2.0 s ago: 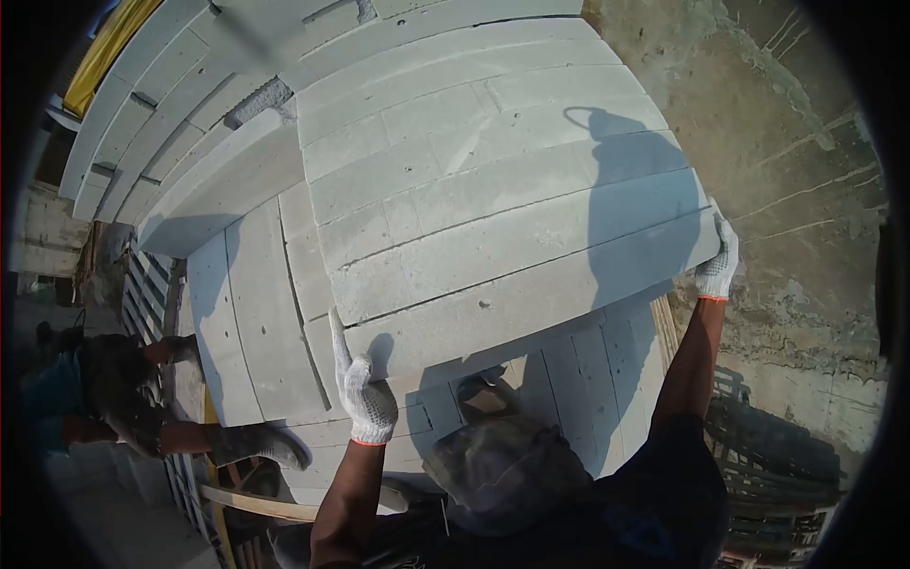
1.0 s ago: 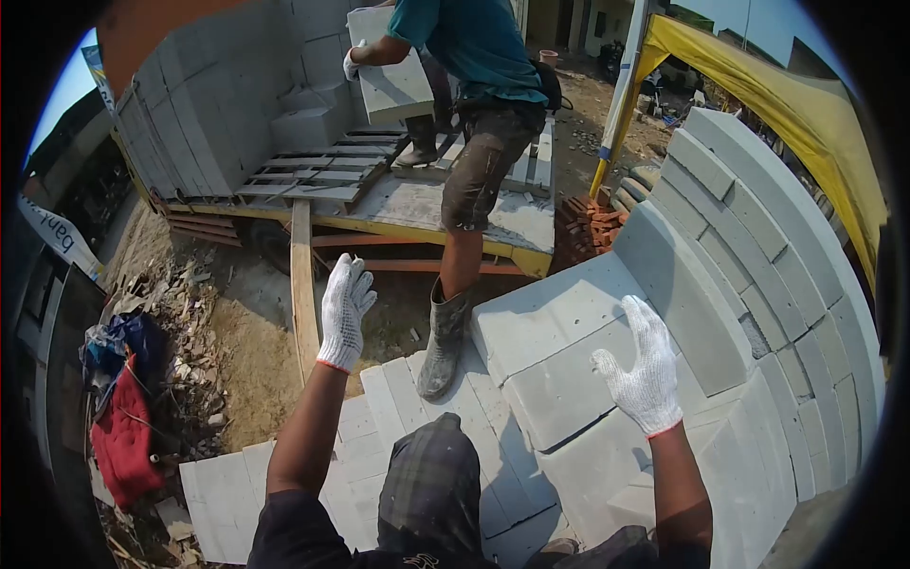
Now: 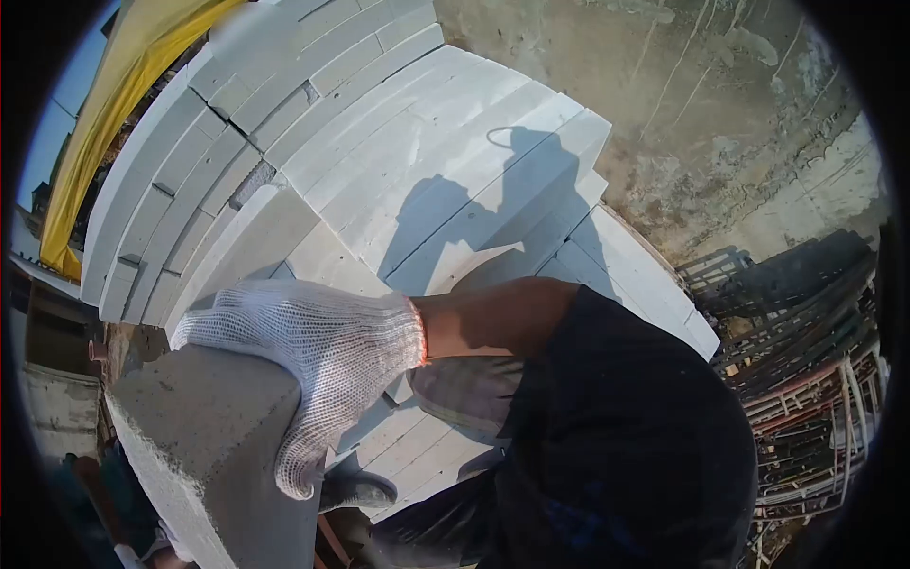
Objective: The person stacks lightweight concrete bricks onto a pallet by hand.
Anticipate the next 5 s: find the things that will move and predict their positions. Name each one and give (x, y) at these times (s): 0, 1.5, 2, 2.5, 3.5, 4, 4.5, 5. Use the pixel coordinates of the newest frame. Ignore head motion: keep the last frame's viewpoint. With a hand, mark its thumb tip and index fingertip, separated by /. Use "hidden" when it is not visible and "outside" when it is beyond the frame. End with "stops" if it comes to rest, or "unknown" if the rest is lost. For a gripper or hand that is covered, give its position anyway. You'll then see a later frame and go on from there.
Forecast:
light grey concrete brick: (213, 455) (459, 235) stops
light grey concrete brick: hidden hidden outside outside (494, 25) (500, 46) (509, 46) (509, 46)
left hand: outside (399, 336)/(371, 340) outside unknown
right hand: (323, 469)/(191, 342) (500, 289)/(499, 256) (213, 413)/(193, 367) outside (522, 7)/(544, 6) (509, 36)/(528, 26) (175, 266)/(195, 221) (157, 567)/outside

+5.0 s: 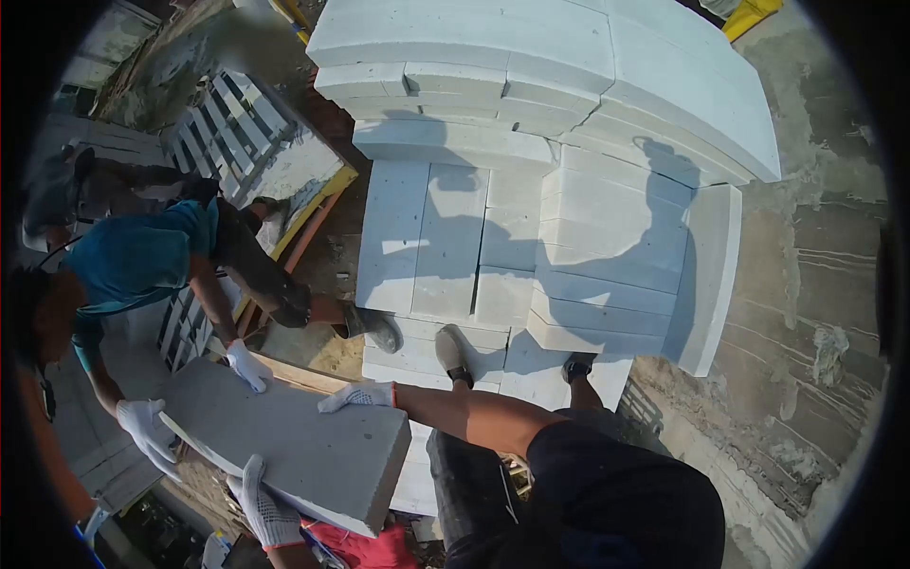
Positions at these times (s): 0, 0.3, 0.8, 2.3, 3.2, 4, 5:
light grey concrete brick: (284, 441) (449, 426) (686, 299) (693, 267) stops
light grey concrete brick: hidden hidden hidden (184, 382) (548, 343) (666, 264) (672, 263)
left hand: (255, 461)/(247, 448) (415, 453)/(424, 431) (661, 347)/(650, 339) (341, 461)/(360, 447) (517, 373)/(531, 365) (663, 258)/(662, 265) (287, 512)/(298, 483)
right hand: (324, 402)/(319, 413) (517, 430)/(499, 396) (708, 311)/(711, 293) (461, 344)/(467, 307) (627, 423)/(645, 370) (736, 290)/(745, 289) (400, 361)/(403, 324)

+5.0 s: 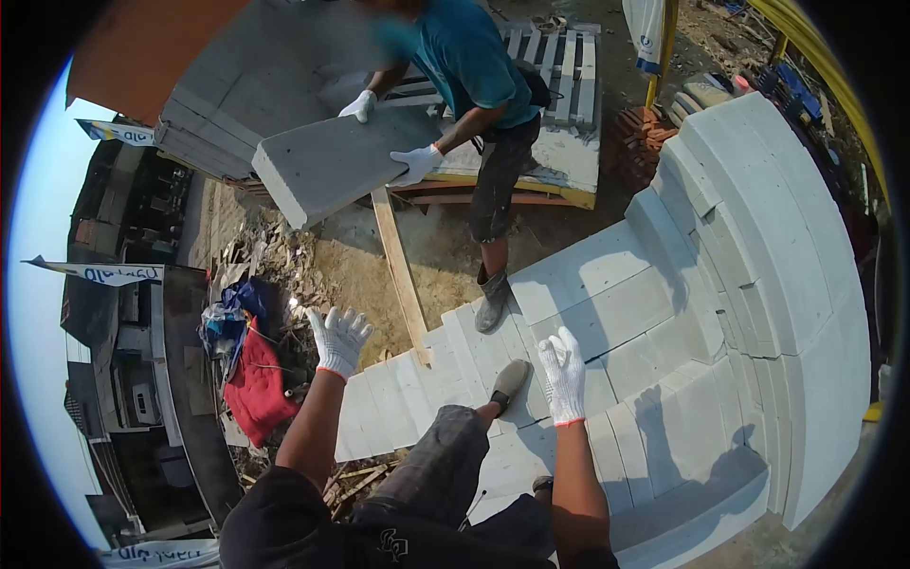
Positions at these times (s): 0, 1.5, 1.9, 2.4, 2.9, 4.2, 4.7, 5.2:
light grey concrete brick: (344, 164) (708, 526) (665, 518) stops
left hand: (308, 311)/(336, 309) (672, 490)/(665, 498) (572, 493)/(554, 489) (525, 390)/(522, 394) (424, 349)/(424, 358) (400, 292)/(409, 297) (425, 325)/(425, 331) (441, 297)/(437, 306)
right hand: (545, 344)/(562, 329) (674, 555)/(690, 558) (676, 560)/(682, 568) (632, 403)/(655, 391) (537, 364)/(562, 343) (625, 429)/(624, 431) (581, 472)/(579, 475) (567, 498)/(560, 505)

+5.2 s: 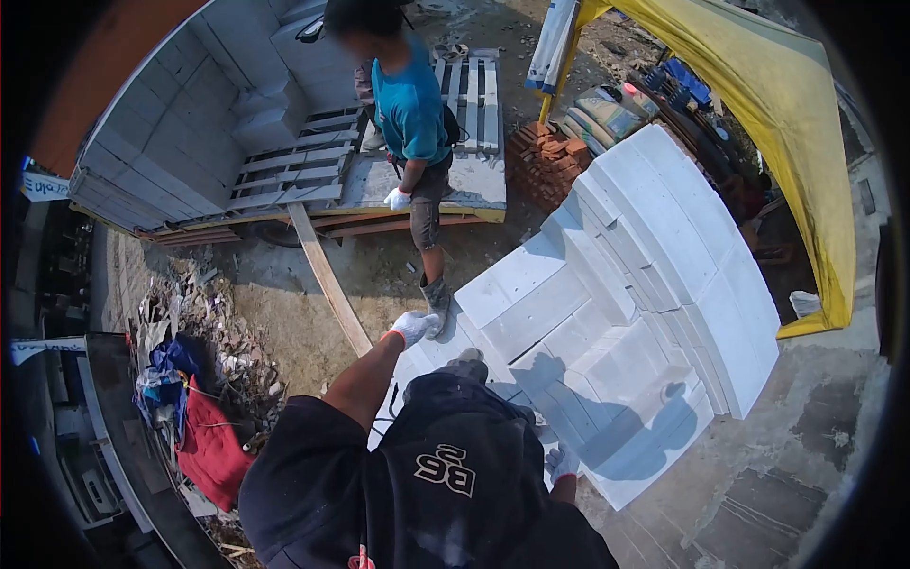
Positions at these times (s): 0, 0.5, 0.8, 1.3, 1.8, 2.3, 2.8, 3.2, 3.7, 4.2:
light grey concrete brick: hidden hidden hidden hidden hidden (265, 47) (265, 47) (265, 47) (265, 47) (328, 308)
left hand: (438, 317)/(431, 325) (426, 338)/(411, 328) (410, 351)/(385, 328) (494, 333)/(485, 339) (403, 411)/(395, 410) (427, 355)/(422, 357) (411, 322)/(406, 328) (403, 359)/(399, 365) (314, 280)/(292, 283) (326, 314)/(287, 298)
right hand: (563, 439)/(560, 446) (553, 437)/(551, 448) (581, 438)/(573, 447) (571, 426)/(568, 431) (607, 370)/(595, 382) (562, 399)/(560, 403) (570, 421)/(567, 426) (561, 335)/(560, 336) (461, 275)/(464, 270) (407, 278)/(374, 282)

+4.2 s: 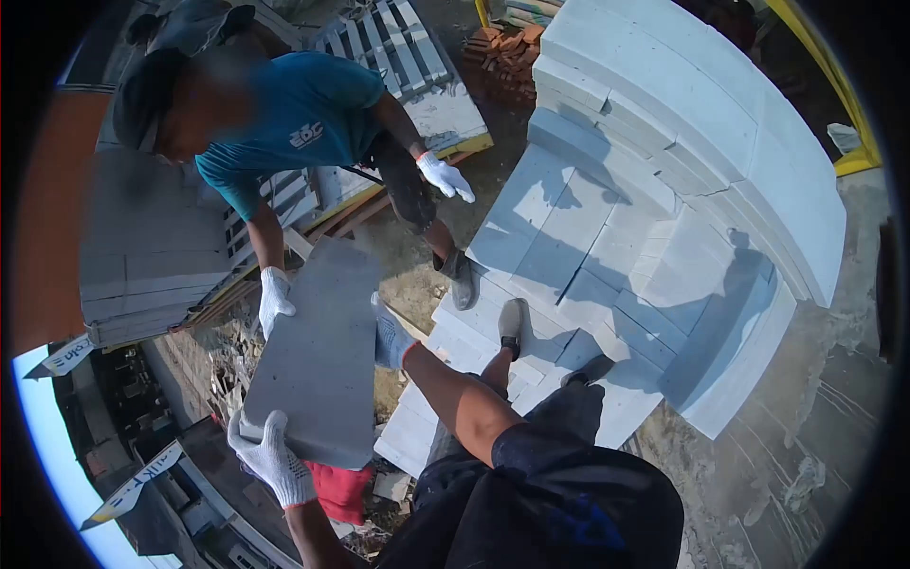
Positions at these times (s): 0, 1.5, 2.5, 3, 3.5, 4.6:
light grey concrete brick: (320, 356) (727, 320) (712, 330) stops
light grey concrete brick: hidden hidden (334, 323) (675, 330) (710, 315) (688, 304)
left hand: (275, 415)/(243, 409) (652, 375)/(659, 380) (182, 385)/(211, 374) (549, 385)/(564, 388) (643, 383)/(650, 396) (301, 353)/(314, 355)
right hand: (372, 296)/(344, 313) (712, 315)/(741, 311) (418, 269)/(414, 253) (722, 268)/(712, 263) (737, 255)/(743, 250) (459, 257)/(470, 227)

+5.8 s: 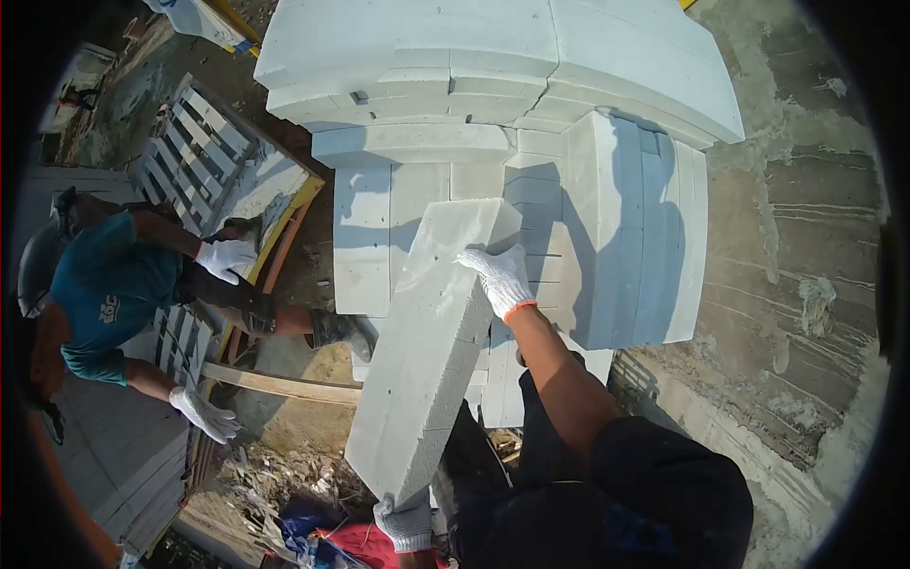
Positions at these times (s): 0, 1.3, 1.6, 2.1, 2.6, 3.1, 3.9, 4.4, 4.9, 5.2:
light grey concrete brick: (427, 349) (525, 209) stops
light grey concrete brick: hidden (155, 419) (211, 471) (372, 413) (540, 234) (434, 269) (377, 165) (381, 188) stops
light grey concrete brick: hidden hidden hidden hidden hidden hidden hidden hidden (131, 401) (152, 439)
left hand: (384, 490)/(391, 471) (263, 459)/(268, 454) (113, 545)/(122, 537) (259, 525)/(268, 506) (492, 361)/(508, 352) (344, 332)/(349, 332) (324, 172)/(321, 173) (330, 192)/(313, 183) (146, 520)/(156, 517) (68, 458)/(81, 457)
right hand: (461, 254)/(468, 250) (364, 333)/(382, 329) (211, 413)/(213, 424) (423, 311)/(414, 291) (536, 128)/(531, 133) (514, 204)/(510, 208) (459, 148)/(467, 164) (432, 179)/(445, 184) (240, 341)/(264, 352) (182, 399)/(184, 404)

